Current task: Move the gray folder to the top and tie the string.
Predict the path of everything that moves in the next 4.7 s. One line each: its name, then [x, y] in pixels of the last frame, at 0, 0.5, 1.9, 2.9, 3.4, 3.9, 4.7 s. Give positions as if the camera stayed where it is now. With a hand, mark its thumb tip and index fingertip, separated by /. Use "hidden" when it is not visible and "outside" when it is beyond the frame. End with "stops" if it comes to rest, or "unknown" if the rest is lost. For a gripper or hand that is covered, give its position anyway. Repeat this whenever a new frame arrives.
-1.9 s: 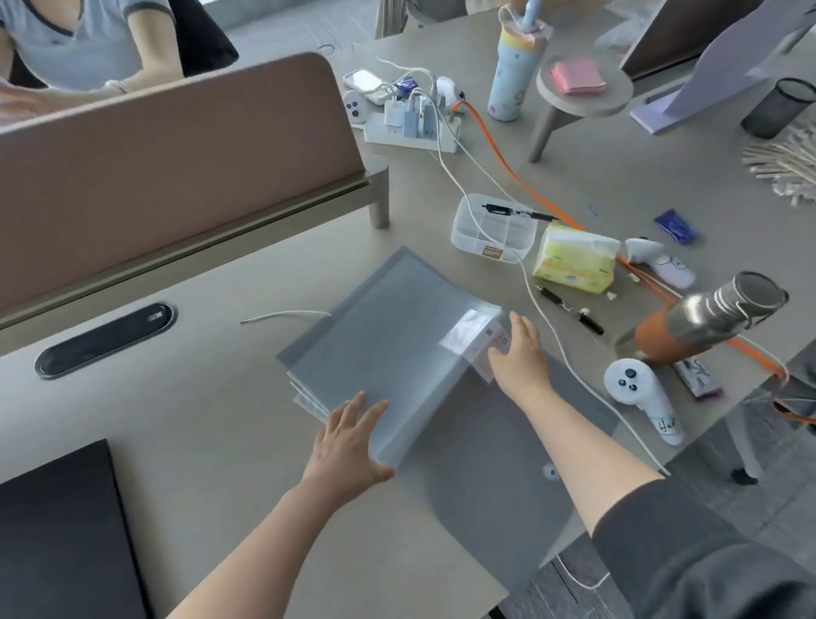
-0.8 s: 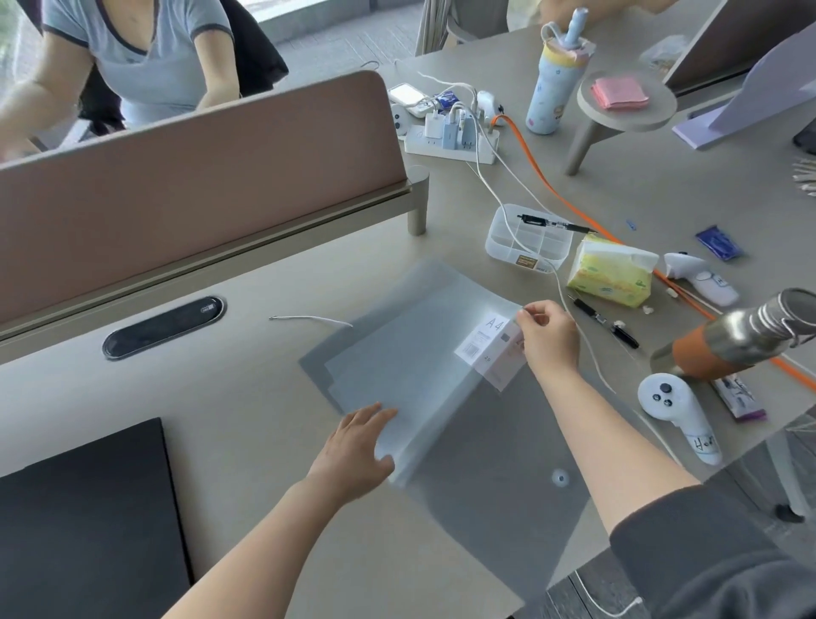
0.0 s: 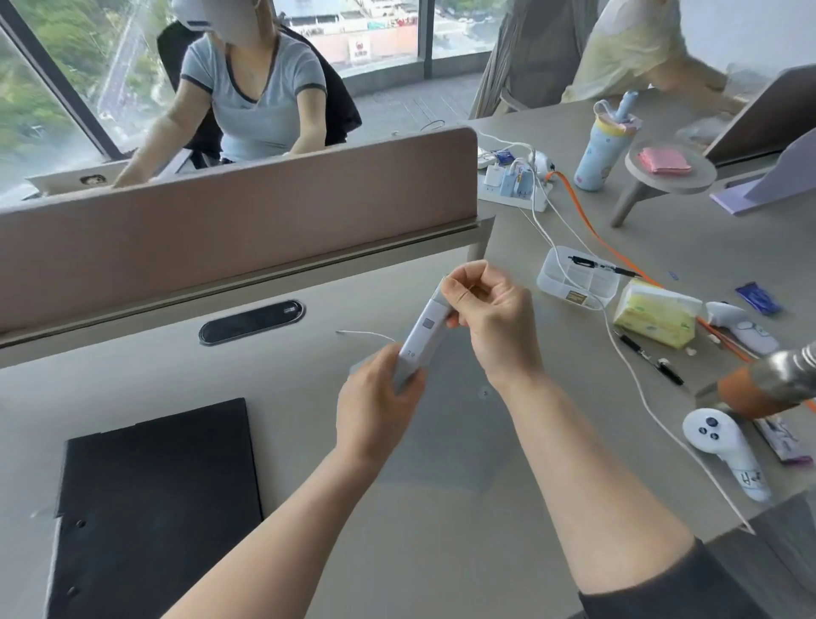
translucent gray folder with string tie: [433, 389] [311, 348] [359, 498] [358, 487] stops
left hand: [416, 369]/[408, 378] [261, 332]/[261, 334] [293, 458]/[284, 457] [375, 510]/[370, 450] stops
right hand: [446, 279]/[449, 287] [427, 286]/[442, 255] [427, 472]/[445, 482] [424, 443]/[421, 455] [388, 455]/[388, 463] [425, 476]/[426, 492] [395, 432]/[399, 443]

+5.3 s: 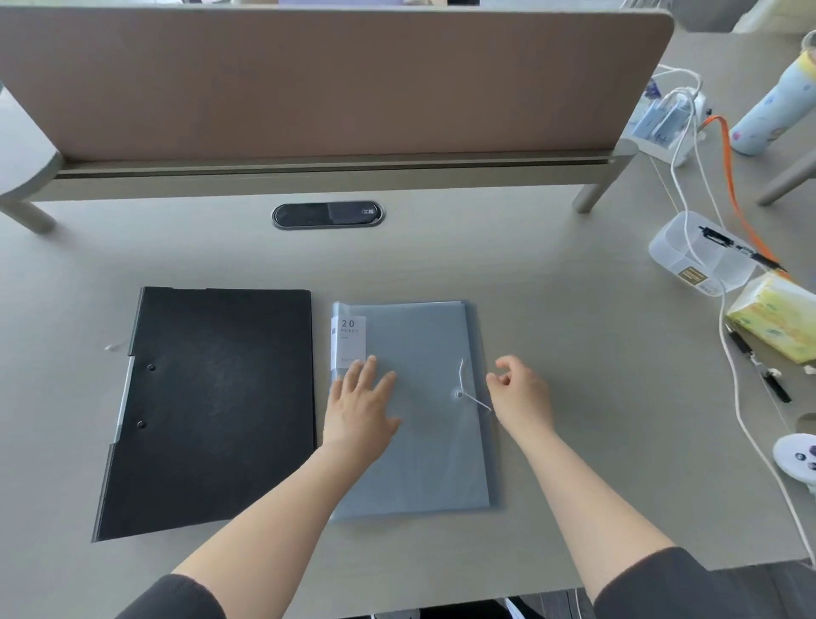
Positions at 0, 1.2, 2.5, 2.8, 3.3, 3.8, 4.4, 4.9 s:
translucent gray folder with string tie: [412, 407] [407, 410] [217, 406] [220, 403] [214, 405] [314, 400] [365, 391] [370, 393]
black clip folder: [214, 406] [214, 406] [214, 406] [214, 406] [213, 415] [314, 406] [365, 397] [370, 398]
left hand: [396, 412]/[392, 367] [344, 371]/[344, 381] [135, 381]/[127, 357] [126, 388]/[141, 377] [136, 392]/[149, 386] [237, 385]/[243, 375] [301, 378]/[297, 372] [300, 374]/[291, 367]
right hand: [495, 375]/[498, 365] [477, 395]/[482, 405] [304, 383]/[307, 387] [302, 381]/[316, 376] [286, 400]/[308, 403] [387, 394]/[409, 389] [440, 386]/[454, 383] [446, 373]/[448, 377]

